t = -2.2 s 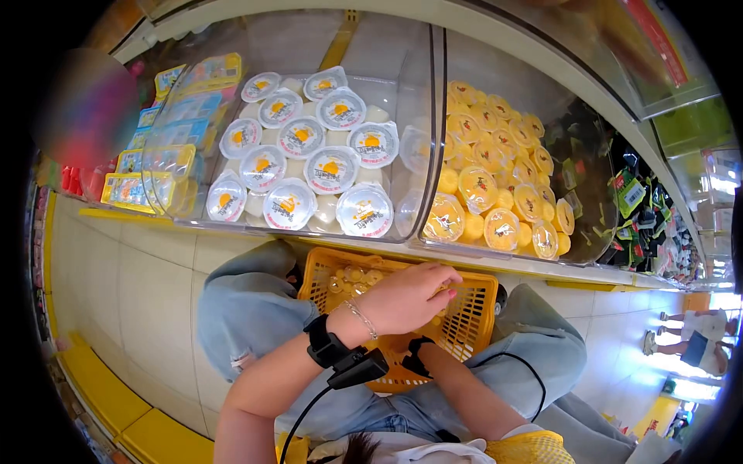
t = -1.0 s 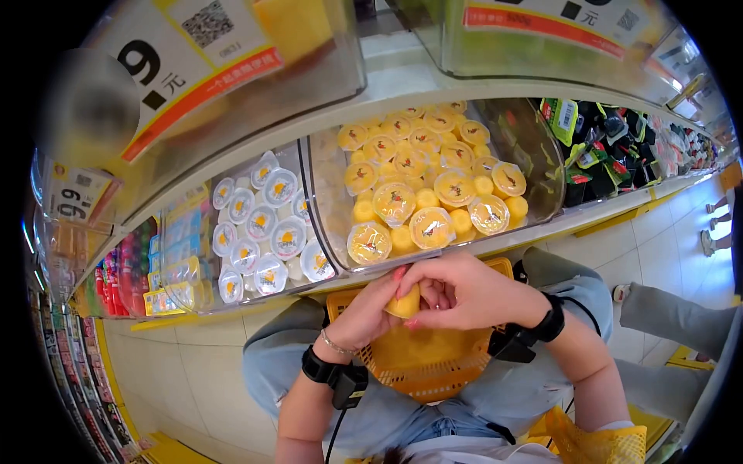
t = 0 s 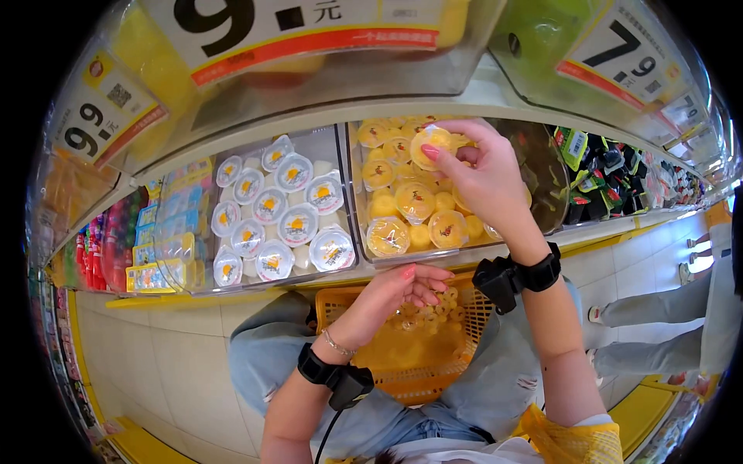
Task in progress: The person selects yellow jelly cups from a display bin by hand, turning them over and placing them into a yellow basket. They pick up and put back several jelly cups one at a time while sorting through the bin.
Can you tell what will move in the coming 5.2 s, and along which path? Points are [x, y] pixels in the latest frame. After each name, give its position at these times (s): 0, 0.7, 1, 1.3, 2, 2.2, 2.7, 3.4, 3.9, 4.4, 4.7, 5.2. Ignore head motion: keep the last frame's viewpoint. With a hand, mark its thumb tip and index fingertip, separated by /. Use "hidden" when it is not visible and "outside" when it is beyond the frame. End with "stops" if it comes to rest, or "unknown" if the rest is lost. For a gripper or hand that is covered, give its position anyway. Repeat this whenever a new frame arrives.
yellow jelly cup: [432, 148] [380, 178] stops
left hand: [409, 265]/[446, 279] [422, 271]/[445, 278] [422, 271]/[445, 278] [422, 272]/[445, 279] [423, 272]/[445, 279] [424, 272]/[446, 280] [417, 274]/[432, 270] [426, 273]/[444, 276] [429, 273]/[445, 276] [433, 270]/[449, 275] stops
right hand: [428, 153]/[431, 131] [402, 184]/[394, 164] [399, 194]/[390, 175] [401, 193]/[397, 178] [402, 191]/[397, 167] [407, 189]/[398, 168] [424, 268]/[412, 261] [432, 351]/[431, 348] [448, 346]/[451, 345] [448, 357]/[454, 358] stops

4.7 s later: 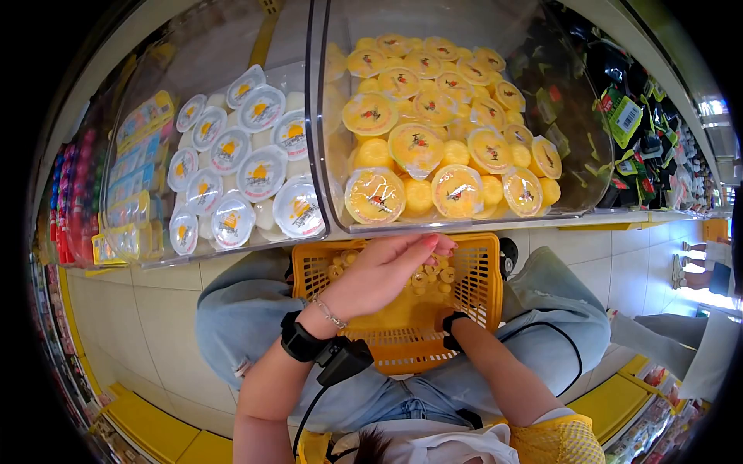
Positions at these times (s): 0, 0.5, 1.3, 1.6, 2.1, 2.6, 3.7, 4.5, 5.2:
yellow jelly cup: hidden hidden [430, 294] [417, 280] [431, 271] [437, 281] [479, 93] [439, 104] [436, 106]
left hand: [432, 241]/[449, 247] [434, 241]/[449, 249] [428, 249]/[439, 248] [425, 247]/[442, 252] [419, 247]/[449, 248] [413, 285]/[441, 244] [412, 261]/[457, 254] [418, 257]/[455, 255] unknown
right hand: [434, 324]/[439, 325] [436, 320]/[441, 322] [440, 306]/[420, 302] [471, 304]/[439, 308] [472, 307]/[458, 293] [444, 317]/[433, 268] [472, 112]/[481, 81] [453, 130]/[455, 88] [453, 132]/[440, 88]

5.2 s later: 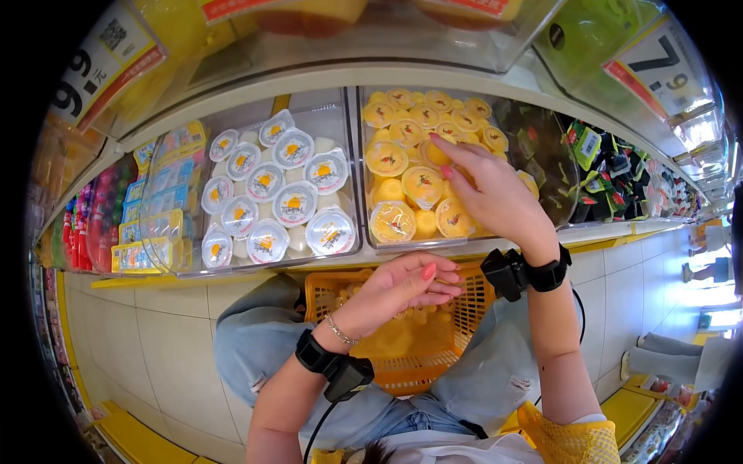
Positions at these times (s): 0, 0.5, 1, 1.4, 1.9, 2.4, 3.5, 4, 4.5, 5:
yellow jelly cup: [437, 152] [427, 158] [439, 162] [443, 155] [471, 169] [477, 176] stops
right hand: [450, 172]/[440, 138] [440, 179]/[429, 150] [432, 188]/[435, 159] [436, 192]/[435, 160] [470, 168]/[463, 146] [479, 328]/[450, 324] [437, 314]/[442, 306] [436, 320]/[443, 319] [434, 320]/[427, 318] [437, 327]/[399, 325]

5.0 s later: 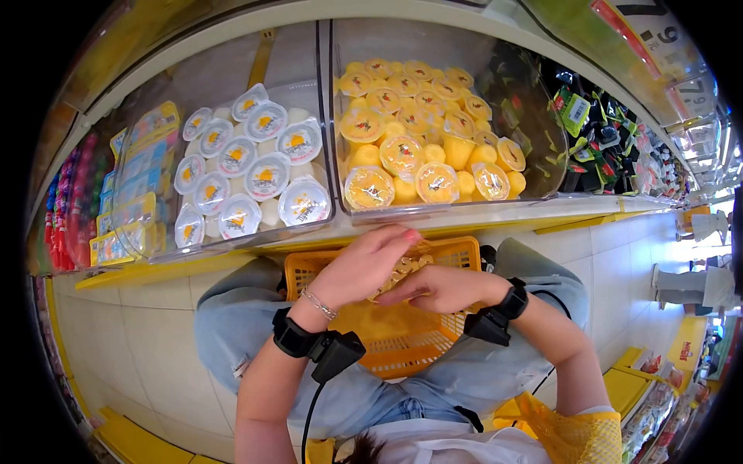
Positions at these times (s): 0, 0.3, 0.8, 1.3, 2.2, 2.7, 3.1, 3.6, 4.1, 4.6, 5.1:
yellow jelly cup: hidden [397, 261] [422, 242] [457, 257] [433, 113] [421, 123] stops
left hand: [408, 240]/[418, 240] [397, 236]/[403, 251] [400, 233]/[411, 240] [405, 235]/[423, 238] stops
right hand: [421, 304]/[382, 303] [438, 286]/[402, 277] [429, 259]/[423, 230] [438, 267]/[434, 223] [433, 127]/[440, 87] [430, 144]/[427, 105] [434, 136]/[430, 112] [434, 133]/[429, 108] [431, 131]/[434, 108] [429, 134]/[442, 124] [430, 132]/[454, 133]

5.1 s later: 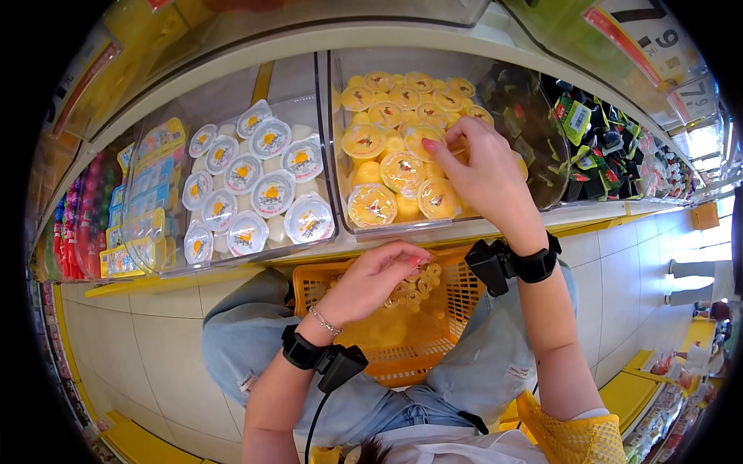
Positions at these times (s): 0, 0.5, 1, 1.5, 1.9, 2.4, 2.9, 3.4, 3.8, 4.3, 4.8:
right hand: [430, 147]/[456, 146] [443, 139]/[438, 127] [432, 143]/[432, 117] [425, 150]/[440, 128] [425, 148]/[434, 121] [423, 150]/[436, 128] [435, 139]/[440, 128] [432, 140]/[430, 118] [391, 184]/[375, 153] [404, 179]/[384, 160] [407, 333]/[426, 328]

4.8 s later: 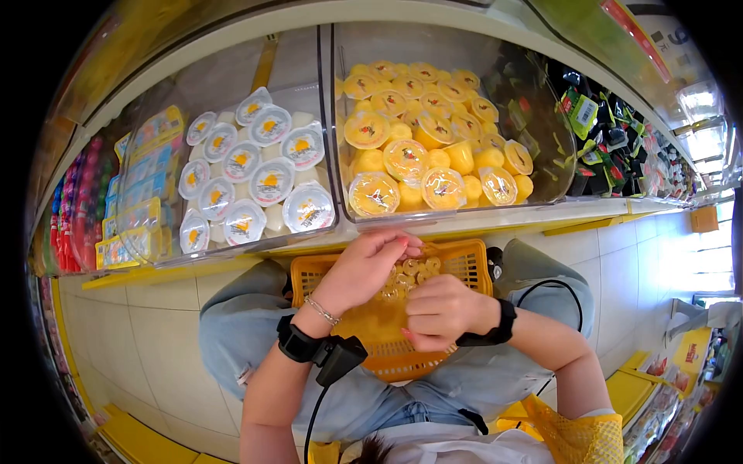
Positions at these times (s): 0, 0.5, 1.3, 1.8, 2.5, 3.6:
left hand: [403, 241]/[417, 246] [405, 240]/[419, 244] [408, 243]/[420, 247] [415, 244]/[424, 248] [416, 248]/[423, 249] [409, 230]/[422, 240]
right hand: [408, 327]/[427, 322] [427, 293]/[421, 284] [424, 306]/[418, 298] [428, 314]/[425, 308] [419, 322]/[420, 320] [422, 278]/[410, 250]

